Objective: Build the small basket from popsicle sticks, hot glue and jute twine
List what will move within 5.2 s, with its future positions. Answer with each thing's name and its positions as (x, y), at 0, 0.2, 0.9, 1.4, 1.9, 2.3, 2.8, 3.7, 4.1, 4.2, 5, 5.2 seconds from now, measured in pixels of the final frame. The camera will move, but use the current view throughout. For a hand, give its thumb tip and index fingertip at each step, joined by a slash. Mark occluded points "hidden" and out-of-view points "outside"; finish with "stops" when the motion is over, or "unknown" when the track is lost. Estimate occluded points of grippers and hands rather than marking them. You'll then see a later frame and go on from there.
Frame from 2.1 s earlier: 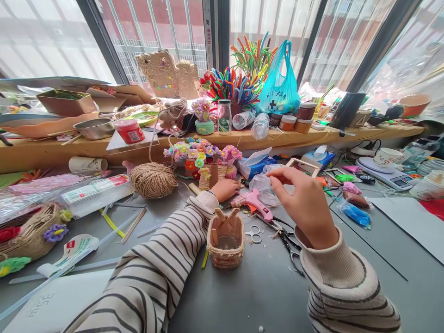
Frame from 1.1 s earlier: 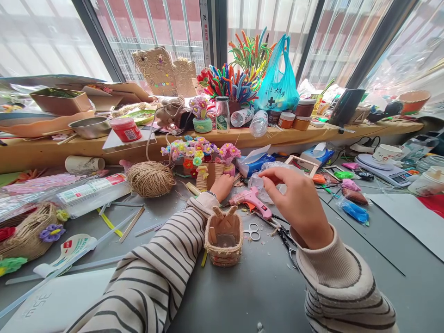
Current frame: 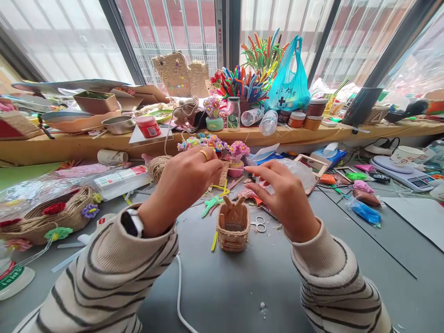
wooden popsicle stick: (232, 168) (236, 183) (226, 172) (209, 168) (205, 163) (208, 165) (212, 179) (211, 184) stops
pink hot glue gun: (250, 193) (250, 193) (250, 193) (255, 191) (258, 173) (269, 153) (270, 156) (265, 161) stops
left hand: (222, 169)/(217, 172) (234, 191)/(230, 192) (210, 185)/(214, 187) (189, 175)/(192, 170) (186, 174)/(184, 176) (190, 177)/(188, 172) (202, 187)/(205, 183) (204, 191)/(202, 193) stops
right hand: (248, 184)/(245, 170) (241, 192)/(237, 190) (257, 174)/(257, 183) (254, 196)/(258, 190) (256, 179)/(263, 179) (266, 165)/(275, 163) (265, 173)/(280, 167) (262, 176)/(273, 174) (263, 177)/(273, 172) (263, 178)/(272, 171) stops

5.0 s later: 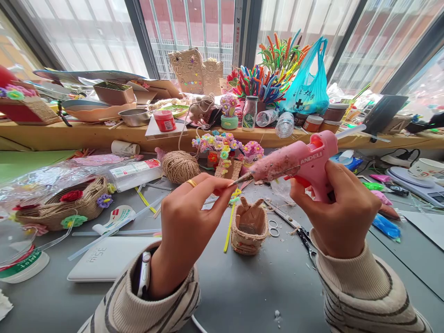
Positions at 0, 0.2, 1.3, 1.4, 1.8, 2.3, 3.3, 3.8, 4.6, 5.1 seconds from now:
wooden popsicle stick: (240, 181) (240, 181) (242, 177) (242, 177) (240, 178) (241, 177) (242, 176) stops
pink hot glue gun: (301, 160) (301, 160) (309, 157) (307, 158) (310, 156) stops
right hand: (296, 178)/(305, 172) (298, 179)/(305, 174) (305, 175)/(314, 185) (305, 175)/(313, 183) (308, 176)/(316, 180) (306, 175)/(314, 178) (310, 173)/(314, 174) (311, 173)/(315, 175) (311, 171)/(315, 166) (313, 171)/(315, 161)

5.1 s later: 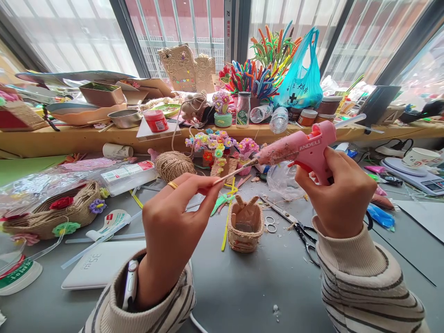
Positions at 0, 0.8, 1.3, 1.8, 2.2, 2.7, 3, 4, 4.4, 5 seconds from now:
wooden popsicle stick: (234, 172) (235, 169) (236, 170) (235, 171) (235, 171) (230, 169) (226, 163) (243, 165) (263, 176) (275, 177)
pink hot glue gun: (302, 149) (305, 147) (306, 147) (307, 147) (307, 147) (297, 150) (285, 163) (268, 189) stops
left hand: (218, 188)/(218, 186) (214, 184)/(213, 182) (216, 185)/(217, 184) (215, 185)/(217, 185) (216, 185)/(217, 186) (210, 183)/(212, 181) (204, 179)/(203, 176) (218, 180)/(219, 182) (238, 186)/(237, 191) (237, 227)/(233, 184)
right hand: (305, 166)/(307, 156) (307, 165)/(311, 154) (309, 165)/(308, 157) (309, 164)/(311, 156) (309, 164)/(311, 154) (297, 166)/(303, 159) (283, 173)/(292, 169) (277, 170)/(276, 172) (294, 177)/(300, 169) (301, 175)/(304, 172)

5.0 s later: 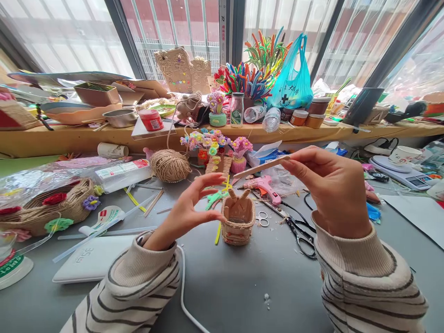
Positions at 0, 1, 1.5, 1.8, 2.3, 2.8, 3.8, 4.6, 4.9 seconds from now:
wooden popsicle stick: (261, 167) (233, 217) (230, 221) stops
left hand: (227, 217)/(224, 177) (233, 239)/(233, 204) (232, 245)/(229, 208) stops
right hand: (283, 164)/(286, 162) (239, 210)/(238, 215) (234, 216)/(233, 223) stops

